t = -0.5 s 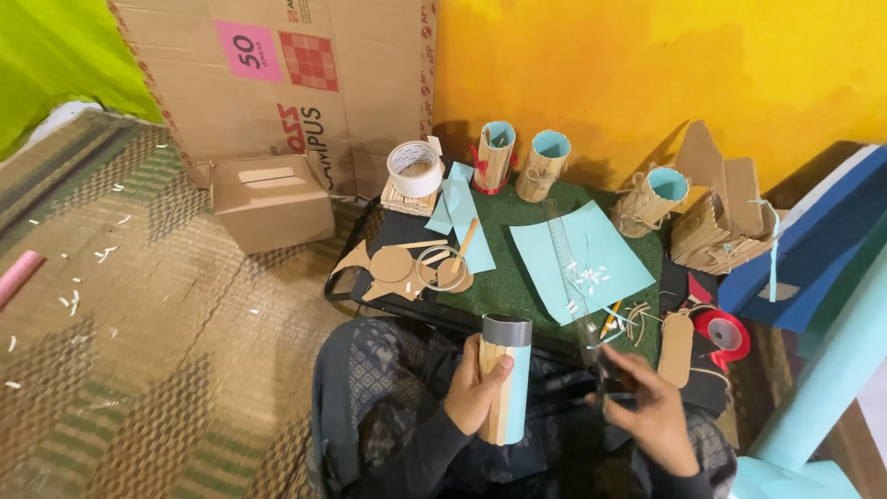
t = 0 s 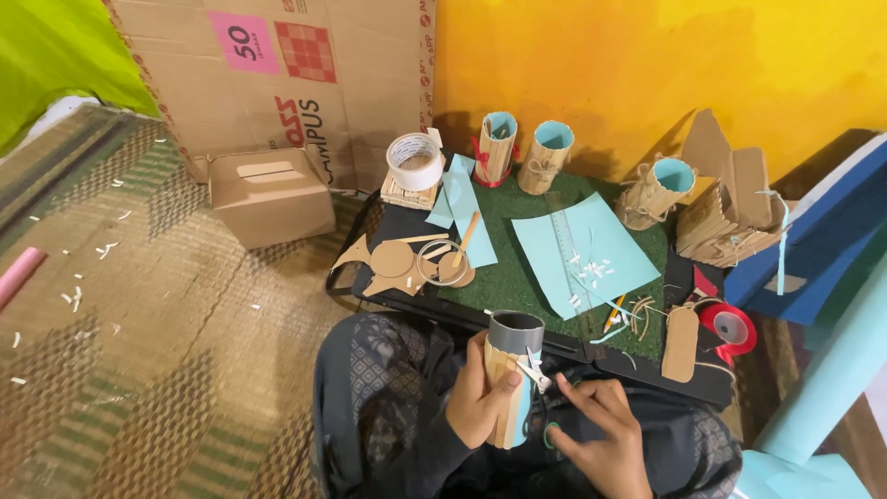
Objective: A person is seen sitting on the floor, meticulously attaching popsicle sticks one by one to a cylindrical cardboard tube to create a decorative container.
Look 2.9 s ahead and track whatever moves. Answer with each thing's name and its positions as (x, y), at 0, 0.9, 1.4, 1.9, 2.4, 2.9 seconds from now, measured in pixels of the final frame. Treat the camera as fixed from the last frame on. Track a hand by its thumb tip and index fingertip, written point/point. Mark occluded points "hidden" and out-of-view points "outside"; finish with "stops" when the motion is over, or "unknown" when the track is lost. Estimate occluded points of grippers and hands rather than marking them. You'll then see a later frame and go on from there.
green-handled scissors: (549, 402) (574, 390) (558, 396) (612, 349) (646, 312) (636, 316)
left hand: (516, 373)/(500, 332) (517, 376)/(504, 337) (523, 383)/(507, 342) (504, 358)/(505, 353) (497, 350)/(493, 338) (512, 366)/(512, 349)
right hand: (553, 434)/(558, 380) (579, 425)/(584, 380) (565, 423)/(570, 384) (609, 389)/(630, 353) (649, 339)/(658, 330) (564, 366)/(571, 316)

